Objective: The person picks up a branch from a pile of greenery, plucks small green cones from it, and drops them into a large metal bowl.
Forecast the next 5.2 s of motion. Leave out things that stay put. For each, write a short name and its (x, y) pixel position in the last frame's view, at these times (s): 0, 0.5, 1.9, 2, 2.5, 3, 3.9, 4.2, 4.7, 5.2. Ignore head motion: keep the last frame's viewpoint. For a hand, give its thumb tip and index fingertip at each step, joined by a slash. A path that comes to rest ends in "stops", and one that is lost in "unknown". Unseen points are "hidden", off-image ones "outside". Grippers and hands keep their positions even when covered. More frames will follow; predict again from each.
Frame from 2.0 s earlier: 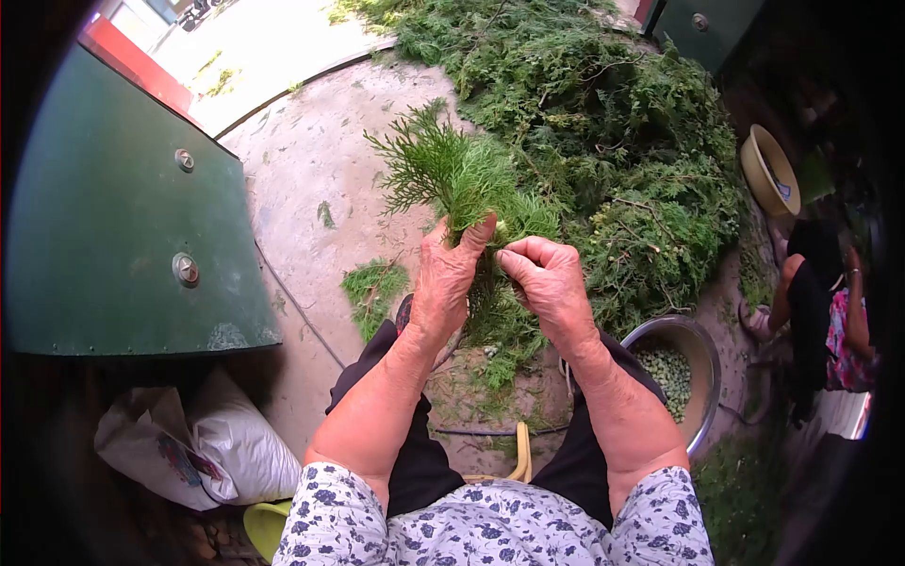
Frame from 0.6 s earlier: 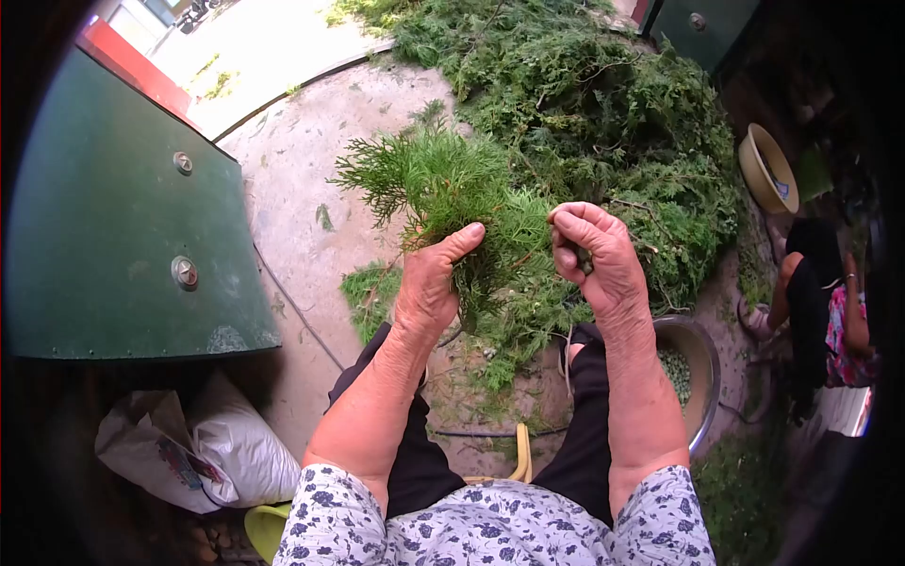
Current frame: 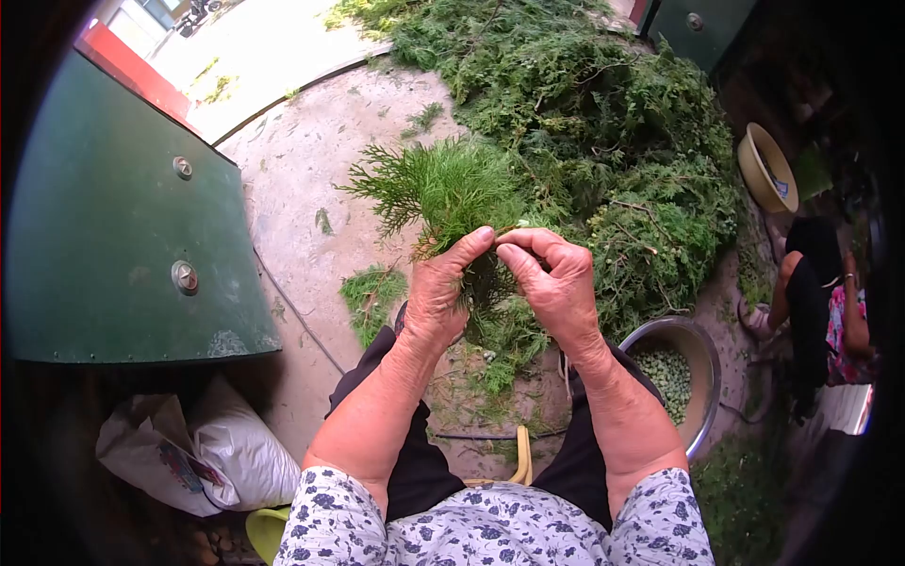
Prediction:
bushy cypress sprig: (455, 209) (453, 211) (452, 212) (456, 219) (461, 213) (464, 216) (460, 225) (443, 251) (400, 335) (389, 308)
handful of green cones: (555, 243) (533, 228) (564, 243) (561, 248) (544, 254) (542, 257) (563, 260) (669, 294) hidden hidden
left hand: (484, 234)/(484, 227) (486, 239)/(486, 230) (481, 231)/(479, 224) (489, 235)/(484, 228) (514, 250)/(507, 231) (507, 244)/(505, 231) (484, 239)/(493, 241) (437, 229)/(456, 232) (371, 295)/(411, 275) (384, 310)/(415, 293)
right hand: (507, 248)/(508, 241) (522, 231)/(520, 217) (588, 204)/(556, 203) (582, 211)/(555, 213) (560, 211)/(529, 215) (552, 211)/(523, 214) (570, 224)/(546, 213) (691, 258)/(663, 253) (714, 387)/(713, 379) (484, 403)/(491, 398)

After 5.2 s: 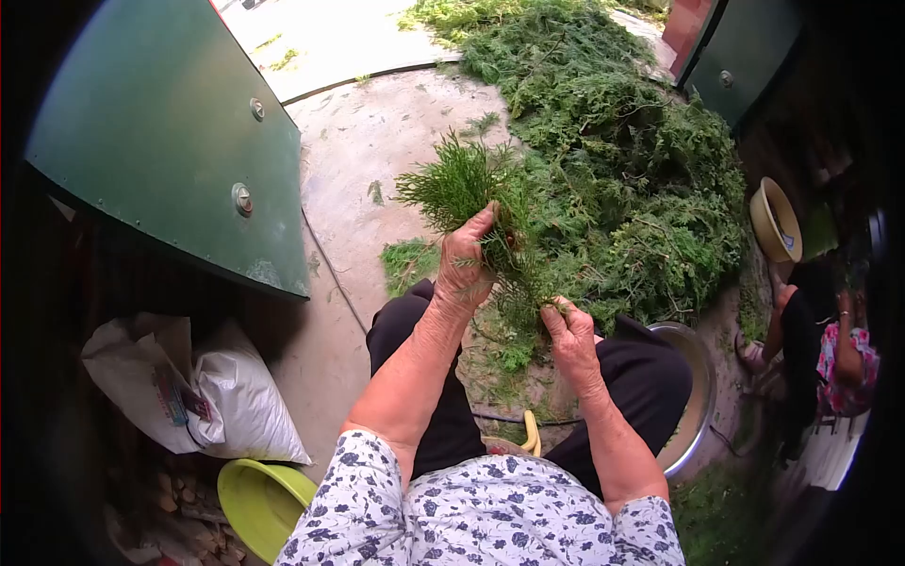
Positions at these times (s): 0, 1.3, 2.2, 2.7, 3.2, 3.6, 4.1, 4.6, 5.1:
bushy cypress sprig: (484, 212) (513, 151) hidden hidden hidden hidden hidden hidden hidden
small cypress sprig with cones: (409, 263) (409, 263) (409, 260) (430, 189) (461, 162) (521, 157) (540, 166) (554, 163) (558, 167)
left hand: (486, 206)/(507, 204) (336, 206)/(340, 202) (340, 205)/(352, 191) (377, 199)/(378, 195) (482, 184)/(488, 176) (527, 181)/(528, 175) (548, 194)/(545, 182) (557, 191)/(554, 178) (561, 188)/(562, 191)
right hand: (542, 308)/(543, 313) (567, 139)/(553, 146) (441, 250)/(437, 244) (466, 213)/(465, 216) (493, 238)/(498, 210) (547, 191)/(551, 171) (555, 202)/(558, 186) (584, 187)/(579, 183) (569, 191)/(570, 184)

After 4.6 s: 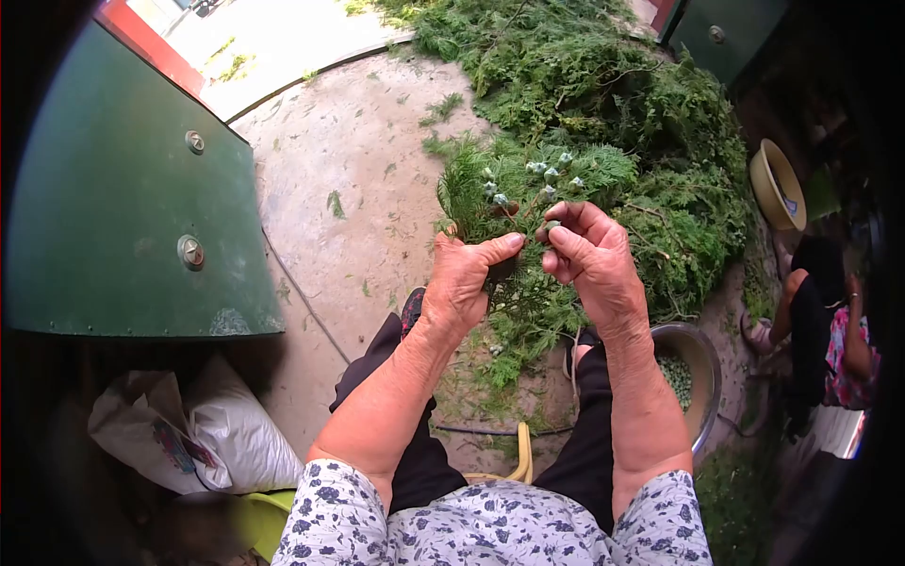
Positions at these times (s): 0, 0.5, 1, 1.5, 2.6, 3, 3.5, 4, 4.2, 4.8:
small cypress sprig with cones: (506, 209) (508, 215) (510, 229) (521, 237) (517, 233) (517, 231) (495, 240) (496, 227) (498, 235) (498, 246)
handful of green cones: (553, 226) (558, 224) (563, 221) hidden hidden hidden (609, 210) hidden hidden hidden
left hand: (519, 235)/(514, 213) (524, 231)/(526, 231) (526, 238)/(529, 235) (539, 251)/(537, 248) (532, 248)/(536, 243) (532, 250)/(535, 244) (510, 233)/(511, 238) (482, 217)/(504, 219) (471, 214)/(480, 210) (501, 229)/(506, 230)
right hand: (556, 230)/(549, 221) (534, 234)/(537, 220) (569, 212)/(555, 216) (556, 224)/(548, 233) (544, 234)/(548, 217) (548, 221)/(544, 217) (627, 183)/(605, 191) (517, 245)/(512, 245) (511, 251)/(508, 253) (492, 282)/(492, 273)

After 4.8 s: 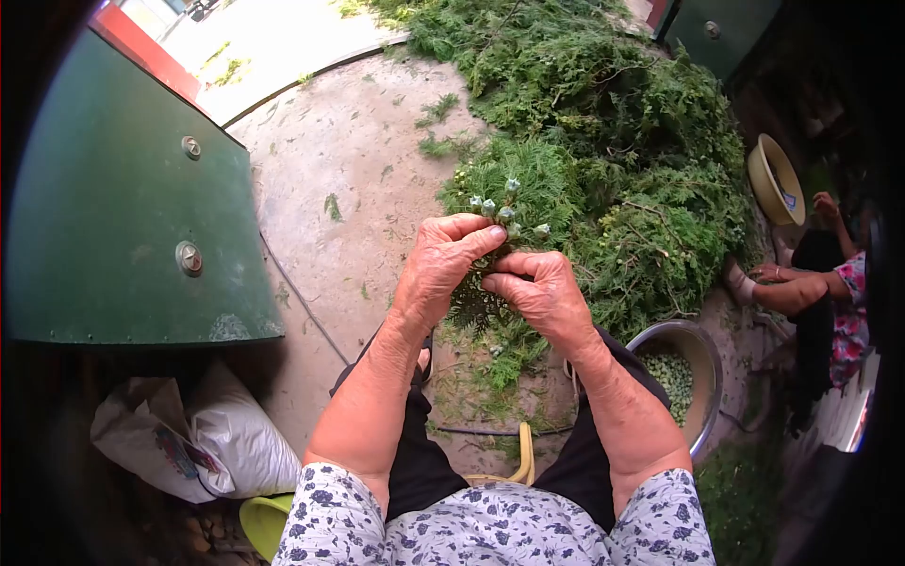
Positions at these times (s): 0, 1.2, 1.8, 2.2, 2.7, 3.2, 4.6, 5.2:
small cypress sprig with cones: (495, 248) (501, 249) (508, 257) (498, 261) (494, 283) (497, 274) (495, 299) (498, 300)
handful of green cones: hidden hidden hidden hidden hidden (551, 238) (523, 246) (544, 239)
left hand: (498, 231)/(503, 231) (510, 234)/(508, 230) (518, 240)/(520, 234) (505, 237)/(499, 246) (501, 252)/(491, 258) (502, 235)/(497, 258) (505, 250)/(500, 262) (508, 249)/(505, 250)
right hand: (490, 285)/(490, 275) (548, 216)/(544, 210) (554, 215)/(540, 230) (556, 221)/(553, 225) (504, 239)/(510, 224) (561, 204)/(545, 207) (523, 222)/(514, 231) (549, 212)/(537, 220)

